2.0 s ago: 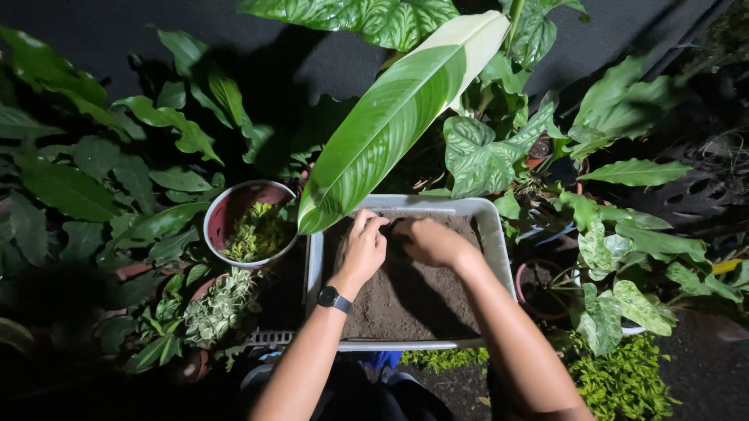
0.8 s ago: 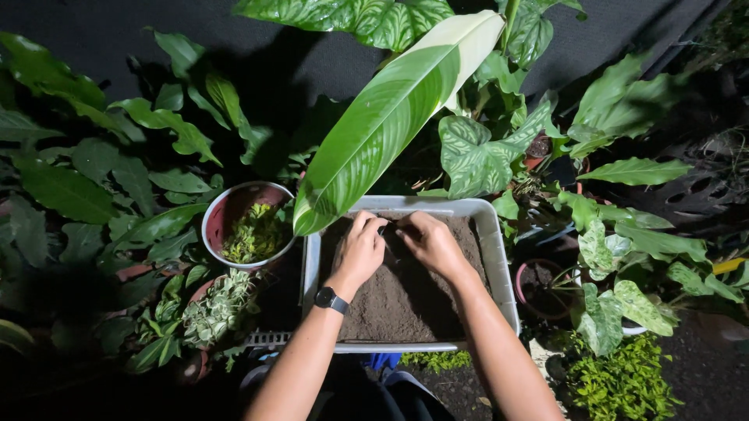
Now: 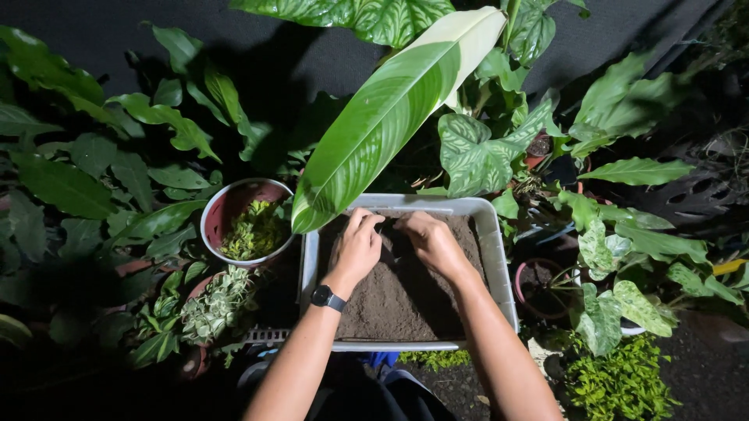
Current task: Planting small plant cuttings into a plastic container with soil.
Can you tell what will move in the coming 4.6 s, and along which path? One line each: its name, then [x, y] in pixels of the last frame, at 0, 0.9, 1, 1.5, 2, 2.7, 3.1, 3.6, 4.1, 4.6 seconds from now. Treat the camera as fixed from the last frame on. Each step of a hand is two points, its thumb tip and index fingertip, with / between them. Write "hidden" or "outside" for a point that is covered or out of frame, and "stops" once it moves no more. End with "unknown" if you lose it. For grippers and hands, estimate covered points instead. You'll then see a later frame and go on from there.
right hand: [408, 235]/[400, 225] [403, 245]/[392, 233] [409, 241]/[400, 228] [404, 232]/[401, 220] [399, 232]/[407, 222] [401, 236]/[400, 227] [404, 231]/[409, 219] [407, 236]/[407, 226] [398, 252]/[387, 238] [402, 241]/[402, 228]

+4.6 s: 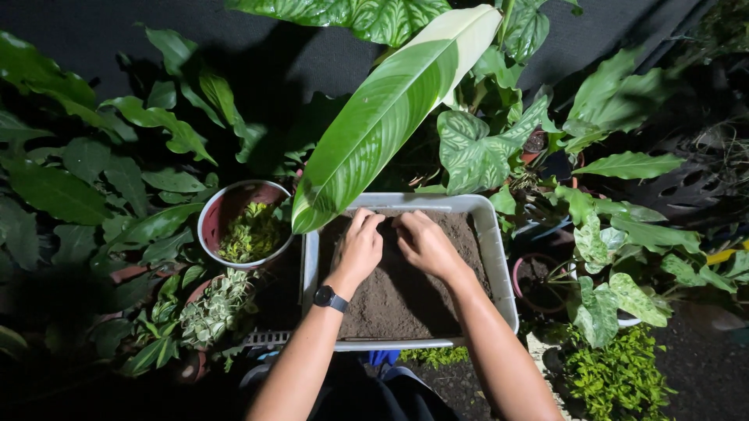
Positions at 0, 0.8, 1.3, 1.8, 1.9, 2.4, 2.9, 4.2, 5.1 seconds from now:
left hand: [377, 232]/[382, 218] [376, 233]/[383, 219] [375, 233]/[382, 218] [375, 233]/[382, 219] [375, 233]/[382, 220] [375, 233]/[383, 220] [353, 220]/[356, 201] [365, 228]/[370, 214] [388, 231]/[373, 244]
right hand: [401, 238]/[401, 225] [399, 248]/[388, 232] [403, 234]/[401, 227] [401, 231]/[406, 229] [400, 231]/[407, 228] [408, 228]/[407, 221] [365, 274]/[361, 271] [386, 326]/[397, 315] [408, 286]/[389, 282]

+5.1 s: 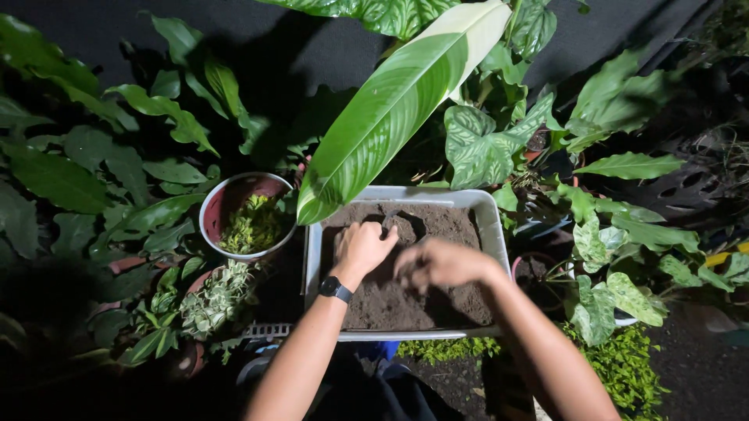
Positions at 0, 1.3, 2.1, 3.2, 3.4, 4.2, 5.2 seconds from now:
left hand: [393, 227]/[377, 241] [383, 226]/[375, 232] [381, 225]/[374, 230] [382, 223]/[376, 228] [383, 223]/[376, 229] [381, 223]/[374, 230] [396, 243]/[388, 243]
right hand: [413, 283]/[394, 279] [406, 223]/[414, 215] [413, 216]/[425, 215] [407, 237]/[409, 224] [410, 232]/[409, 222] [406, 244]/[395, 231] [415, 233]/[419, 217]

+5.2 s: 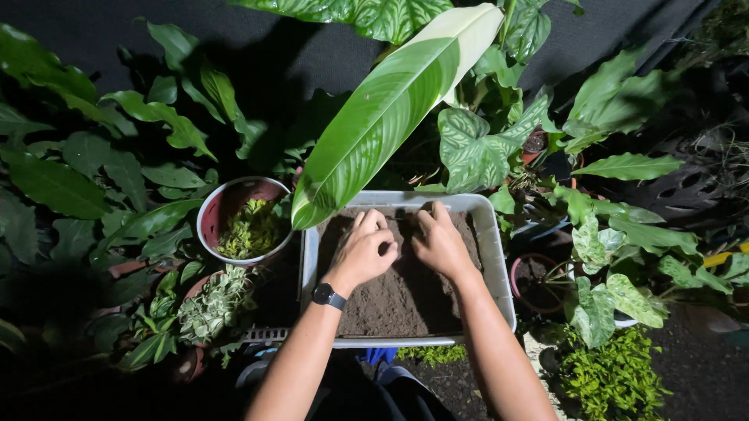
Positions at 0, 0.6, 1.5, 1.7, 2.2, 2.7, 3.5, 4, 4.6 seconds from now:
left hand: [393, 246]/[385, 246] [383, 237]/[373, 244] [380, 235]/[370, 243] [380, 236]/[371, 245] [381, 237]/[373, 243] [384, 233]/[373, 218] [379, 222]/[380, 217] [375, 232]/[366, 238] [376, 235]/[367, 244]
right hand: [412, 236]/[416, 220] [415, 238]/[410, 224] [411, 238]/[422, 221] [406, 238]/[408, 222] [394, 234]/[398, 219] [409, 226]/[426, 224] [411, 220]/[415, 223] [406, 234]/[414, 235] [414, 224]/[417, 225]

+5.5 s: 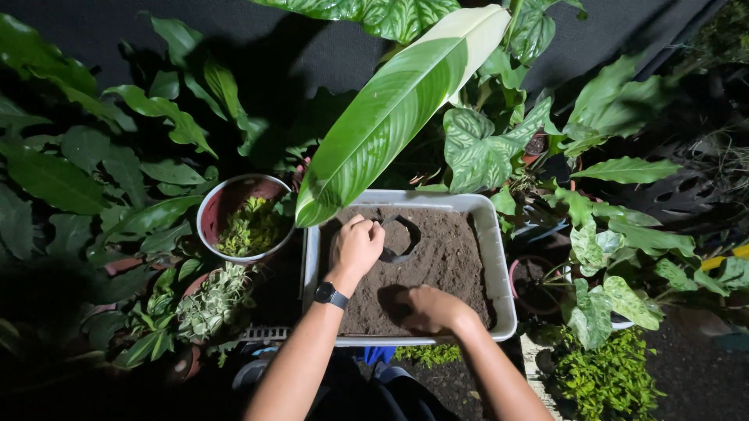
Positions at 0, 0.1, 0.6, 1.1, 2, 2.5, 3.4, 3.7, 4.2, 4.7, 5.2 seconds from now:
right hand: [415, 322]/[411, 309] [408, 325]/[402, 310] [410, 258]/[396, 247] [404, 238]/[390, 225] [398, 225]/[409, 224] [406, 234]/[405, 219] [403, 232]/[404, 221] [403, 247]/[393, 231] [406, 232]/[402, 219] [399, 230]/[408, 227] [419, 221]/[427, 217]

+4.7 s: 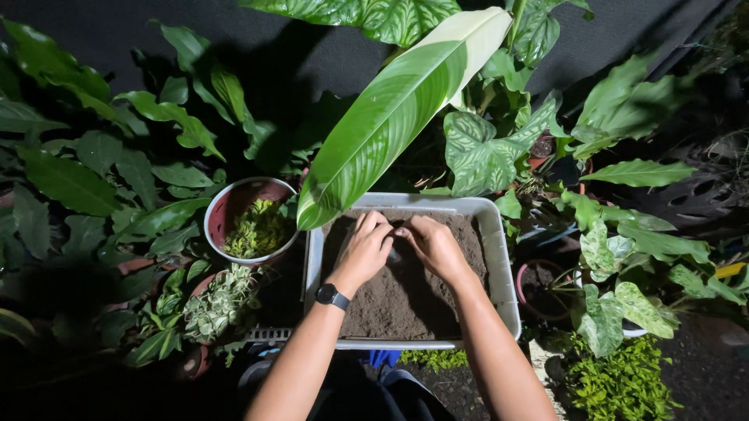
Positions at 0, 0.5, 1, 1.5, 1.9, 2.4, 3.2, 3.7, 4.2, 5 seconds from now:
left hand: [392, 239]/[390, 232] [386, 225]/[373, 235] [384, 229]/[378, 235] [380, 227]/[375, 233] [379, 225]/[375, 234] [379, 225]/[375, 235] [377, 223]/[373, 232] [386, 237]/[377, 244] stops
right hand: [403, 233]/[411, 230] [422, 225]/[431, 220] [420, 233]/[425, 235] [403, 251]/[391, 234] [394, 266]/[385, 232] [403, 256]/[392, 238] [415, 273]/[410, 255] [412, 240]/[427, 239] [409, 233]/[420, 224] [415, 241]/[426, 240]

